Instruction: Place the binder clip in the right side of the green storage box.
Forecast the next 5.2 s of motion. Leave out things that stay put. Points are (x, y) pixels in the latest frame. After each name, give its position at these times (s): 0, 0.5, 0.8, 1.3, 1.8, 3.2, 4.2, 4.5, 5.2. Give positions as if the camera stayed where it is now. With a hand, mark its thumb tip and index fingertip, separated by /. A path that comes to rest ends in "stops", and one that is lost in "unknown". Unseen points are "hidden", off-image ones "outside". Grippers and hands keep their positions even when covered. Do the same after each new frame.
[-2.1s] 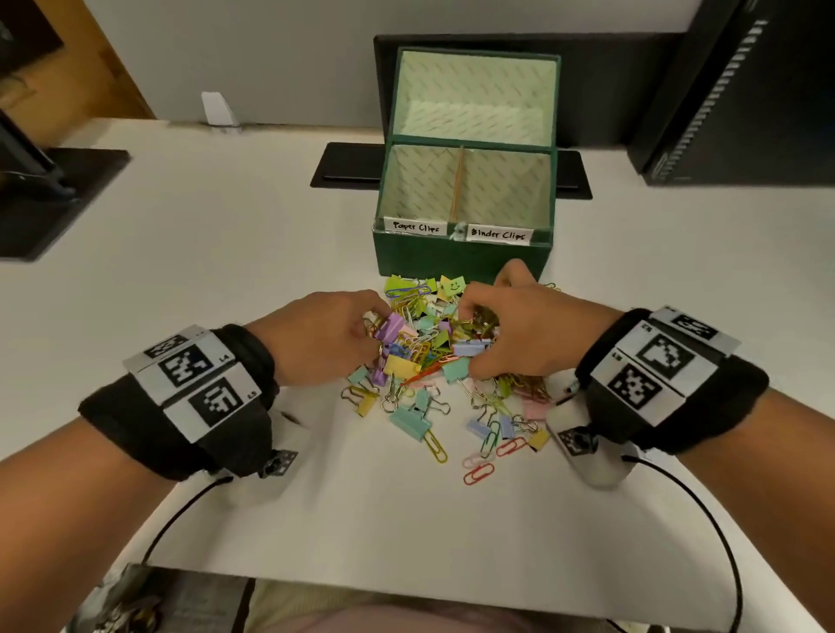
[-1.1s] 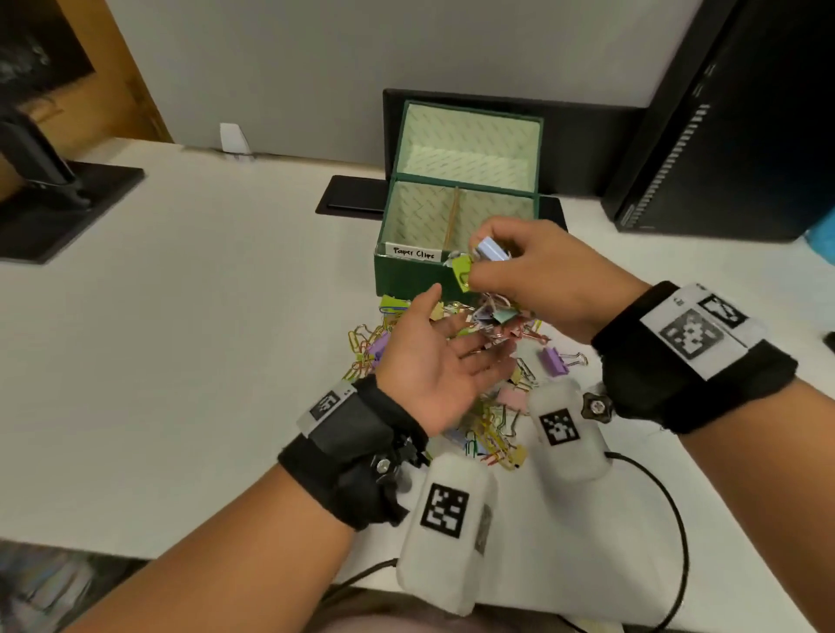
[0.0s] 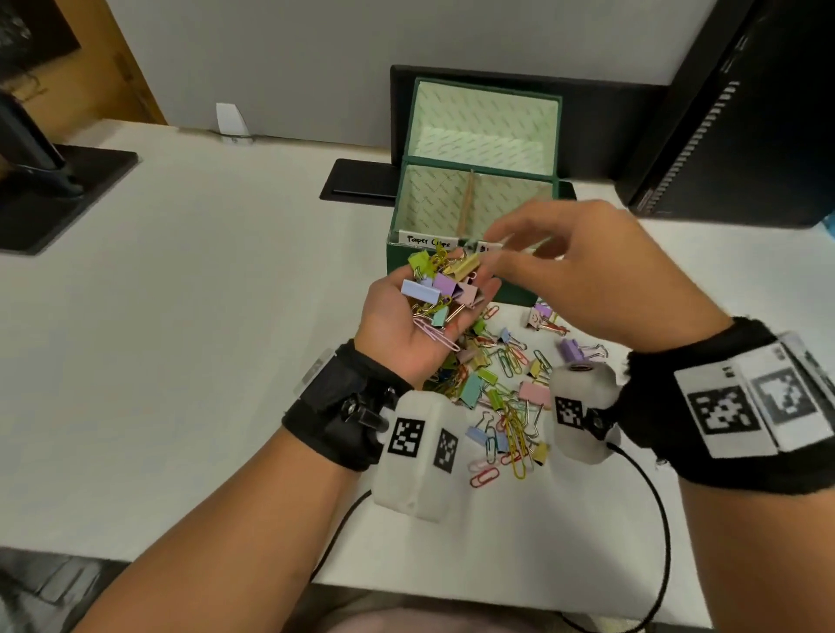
handful of mixed clips: (441, 290) (441, 295) (442, 291) (428, 291) (429, 294) (432, 295) (438, 310) (439, 306) (437, 302)
pink binder clip: (467, 295) (468, 295) (491, 258) hidden hidden hidden hidden hidden hidden
yellow binder clip: (465, 266) (464, 275) (463, 273) (452, 271) (455, 275) (485, 244) hidden hidden hidden
lime green binder clip: (420, 264) (421, 273) (420, 270) (410, 267) (416, 268) (417, 270) (430, 282) (424, 262) (469, 189)
large light blue binder clip: (420, 291) (422, 300) (420, 299) (410, 297) (414, 299) (415, 302) (426, 306) stops
purple binder clip: (445, 283) (445, 294) (444, 293) (433, 291) (438, 294) (444, 298) (452, 304) stops
small teal binder clip: (440, 316) (444, 328) (441, 328) (431, 324) (434, 328) stops
left hand: (432, 265)/(476, 256) (430, 275)/(477, 266) (430, 268)/(466, 261) (413, 265)/(455, 257) (429, 270)/(465, 264) (428, 267)/(469, 256) (439, 270)/(471, 260) (434, 268)/(470, 260) (425, 269)/(470, 264)
right hand: (482, 249)/(480, 237) (472, 288)/(476, 295) (499, 247)/(508, 253) (517, 209)/(519, 206) (448, 286)/(445, 249) (495, 247)/(476, 236) (410, 258)/(422, 268) (417, 245)/(427, 251) (474, 202)/(475, 177)

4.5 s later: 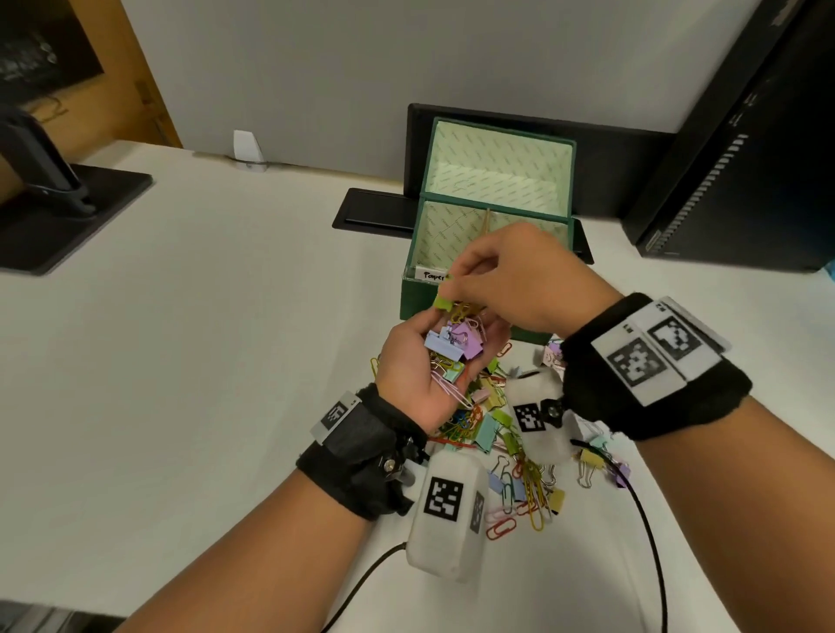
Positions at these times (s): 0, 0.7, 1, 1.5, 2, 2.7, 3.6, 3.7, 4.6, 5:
handful of mixed clips: (455, 345) (453, 340) (453, 341) (444, 349) (453, 346) (450, 345) (438, 357) (439, 355) (444, 348) (448, 347)
lime green binder clip: (444, 301) (494, 233) (540, 220) hidden hidden hidden hidden hidden hidden hidden
large light blue binder clip: (442, 346) (440, 344) (440, 343) (435, 341) (469, 274) hidden hidden hidden hidden hidden
purple binder clip: (468, 341) (468, 340) (469, 341) (467, 340) (465, 338) (463, 337) (440, 324) (442, 315) hidden hidden
left hand: (451, 306)/(488, 299) (442, 306)/(487, 303) (442, 306)/(489, 305) (444, 316)/(466, 316) (445, 306)/(489, 302) (437, 306)/(482, 300) (426, 305)/(484, 297) (428, 303)/(480, 296) (431, 302)/(471, 294) (440, 302)/(476, 292)
right hand: (437, 284)/(447, 290) (498, 247)/(501, 222) (539, 223)/(544, 207) (428, 363)/(423, 330) (472, 274)/(459, 271) (466, 313)/(483, 318) (440, 333)/(442, 315) (443, 320)/(447, 303) (440, 296)/(440, 288) (450, 282)/(444, 292)

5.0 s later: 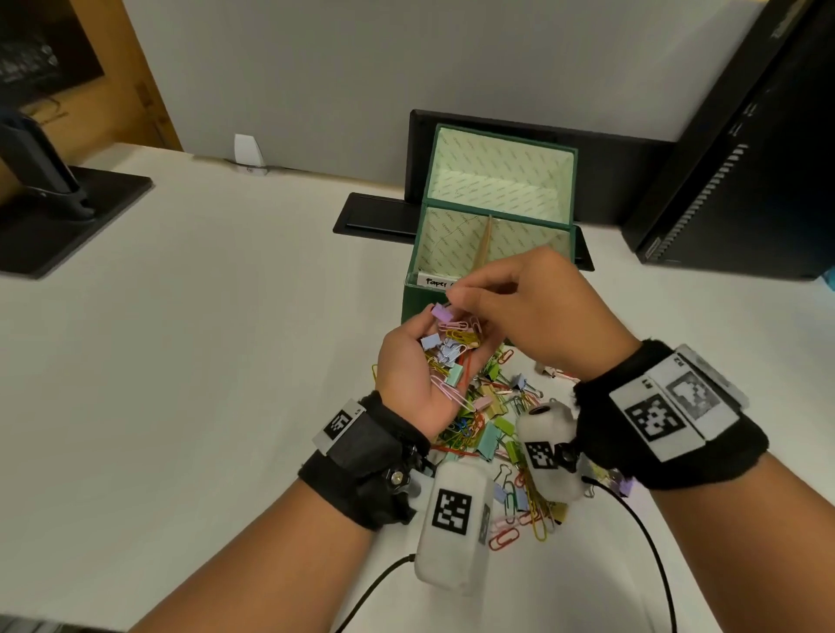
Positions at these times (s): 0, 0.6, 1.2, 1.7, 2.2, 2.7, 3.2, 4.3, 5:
handful of mixed clips: (450, 354) (449, 350) (446, 377) (453, 359) (454, 354) (452, 359) (450, 360) (440, 365) (448, 365)
small purple binder clip: (442, 313) (524, 285) stops
small light blue binder clip: (431, 341) (428, 340) (433, 344) (451, 309) hidden hidden hidden hidden hidden
light blue binder clip: (449, 352) (445, 351) (445, 356) (445, 360) (444, 357) (447, 358) (449, 355) (452, 348) (450, 331)
left hand: (442, 309)/(478, 299) (438, 306)/(484, 301) (440, 317)/(469, 306) (443, 312)/(482, 304) (444, 311)/(491, 309) (437, 318)/(482, 313) (442, 314)/(488, 305) (435, 311)/(460, 312) (429, 308)/(476, 303)
right hand: (454, 289)/(447, 299) (524, 262)/(517, 250) (423, 343)/(423, 345) (443, 294)/(449, 291) (528, 258)/(526, 262) (462, 352)/(439, 324) (471, 327)/(475, 317) (420, 359)/(424, 340) (436, 304)/(437, 309)

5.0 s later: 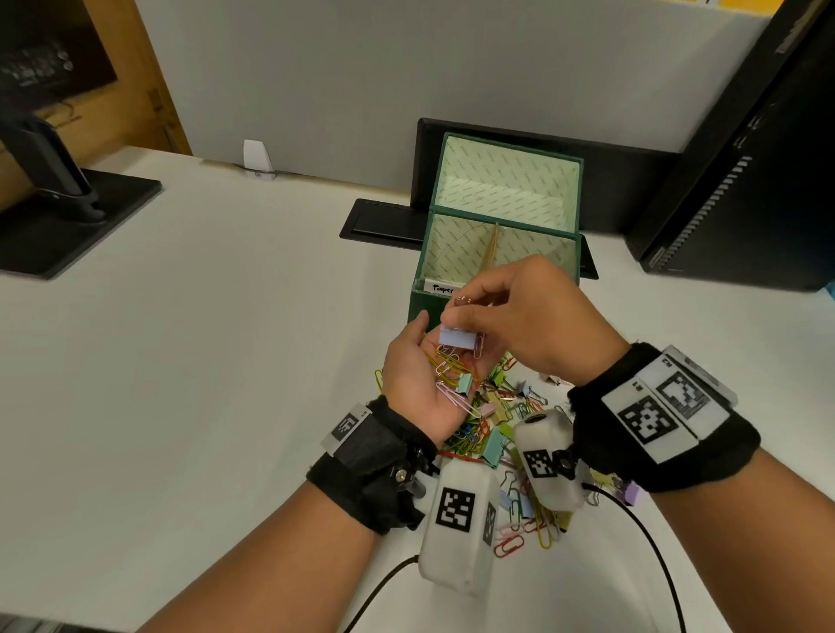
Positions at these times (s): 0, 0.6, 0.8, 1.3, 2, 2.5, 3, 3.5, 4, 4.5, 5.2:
handful of mixed clips: (454, 371) (455, 366) (450, 370) (451, 365) (452, 364) (450, 370) (437, 365) (437, 359) (433, 356) (438, 374) (437, 368)
small teal binder clip: (465, 382) (462, 383) (463, 381) (460, 338) (550, 235) hidden hidden hidden hidden hidden hidden
yellow paper clips: hidden (445, 362) (441, 363) (449, 360) (446, 363) (446, 367) (432, 355) (475, 316) hidden hidden hidden
green and yellow paper clips: hidden hidden hidden hidden hidden hidden hidden (428, 352) (424, 348) (421, 335) (472, 203)
left hand: (435, 314)/(483, 310) (430, 316)/(487, 315) (429, 316)/(482, 312) (429, 318)/(483, 317) (439, 316)/(497, 317) (438, 319)/(497, 317) (436, 316)/(480, 318) (424, 315)/(476, 307) (422, 309)/(474, 304) (421, 309)/(461, 304) (415, 306)/(467, 300)
right hand: (444, 311)/(445, 315) (493, 301)/(481, 279) (474, 397)/(444, 374) (463, 337)/(445, 329) (544, 235)/(545, 228) (451, 353)/(446, 344) (448, 349)/(430, 342) (468, 308)/(467, 283) (445, 248)/(448, 234) (419, 349)/(420, 340) (475, 216)/(473, 199)

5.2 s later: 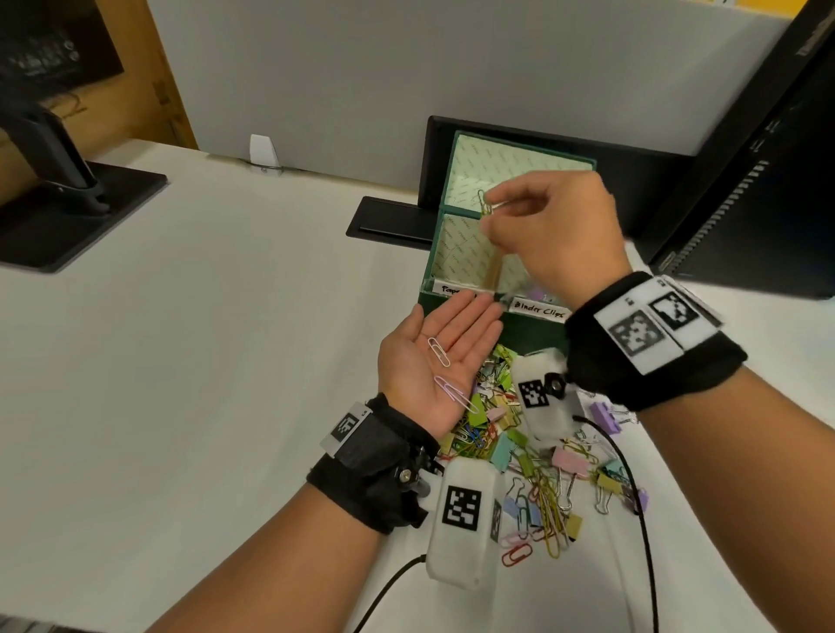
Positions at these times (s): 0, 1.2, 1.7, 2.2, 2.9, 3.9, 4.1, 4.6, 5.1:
pile of assorted clips: (519, 454) (519, 454) (519, 454) (519, 454) (519, 454) (519, 454) (519, 454) (519, 454) (545, 497)
handful of mixed clips: (445, 371) (447, 377) (443, 365) (453, 385) (472, 365) hidden hidden hidden hidden
left hand: (424, 307)/(477, 302) (421, 312)/(469, 302) (422, 318)/(469, 305) (449, 339)/(466, 341) (437, 319)/(465, 308) (491, 313)/(516, 329) (464, 360)/(479, 371) (410, 398)/(407, 370) (409, 390)/(410, 351)
right hand: (488, 217)/(486, 199) (430, 338)/(423, 354) (452, 379)/(414, 364) (458, 384)/(444, 386) (449, 354)/(441, 350) (572, 328)/(570, 327) (619, 361)/(618, 372) (569, 421)/(588, 438) (553, 391)/(557, 404)

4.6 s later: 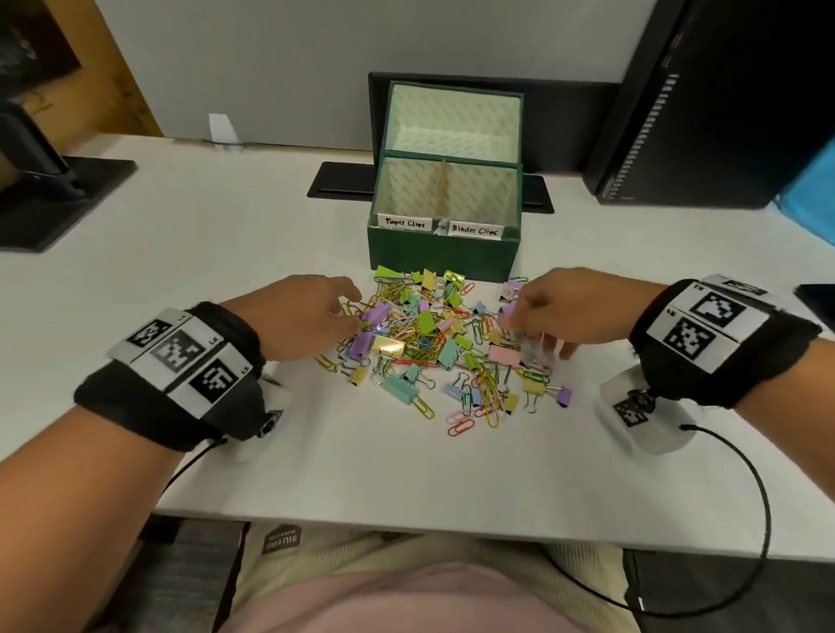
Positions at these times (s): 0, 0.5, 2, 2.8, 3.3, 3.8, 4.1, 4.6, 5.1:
pile of assorted clips: (441, 346) (443, 340) (435, 351) (454, 358) (454, 358) (454, 358) (454, 358) (458, 355) (430, 335)
handful of green and yellow clips: hidden hidden hidden (422, 300) (458, 251) (399, 258) (390, 274) (378, 275) (374, 280)
left hand: (361, 313)/(362, 296) (362, 309)/(364, 281) (395, 338)/(386, 292) (382, 336)/(375, 320) (414, 241)/(427, 254) (403, 267)/(422, 242) (378, 249)/(408, 237) (364, 247)/(397, 234) (356, 248)/(394, 242)
right hand: (503, 319)/(524, 334) (492, 299)/(500, 314) (398, 355)/(395, 275) (432, 330)/(434, 311) (452, 266)/(451, 256) (385, 307)/(367, 279) (393, 252)/(395, 232) (510, 452)/(456, 321) (445, 365)/(434, 293)

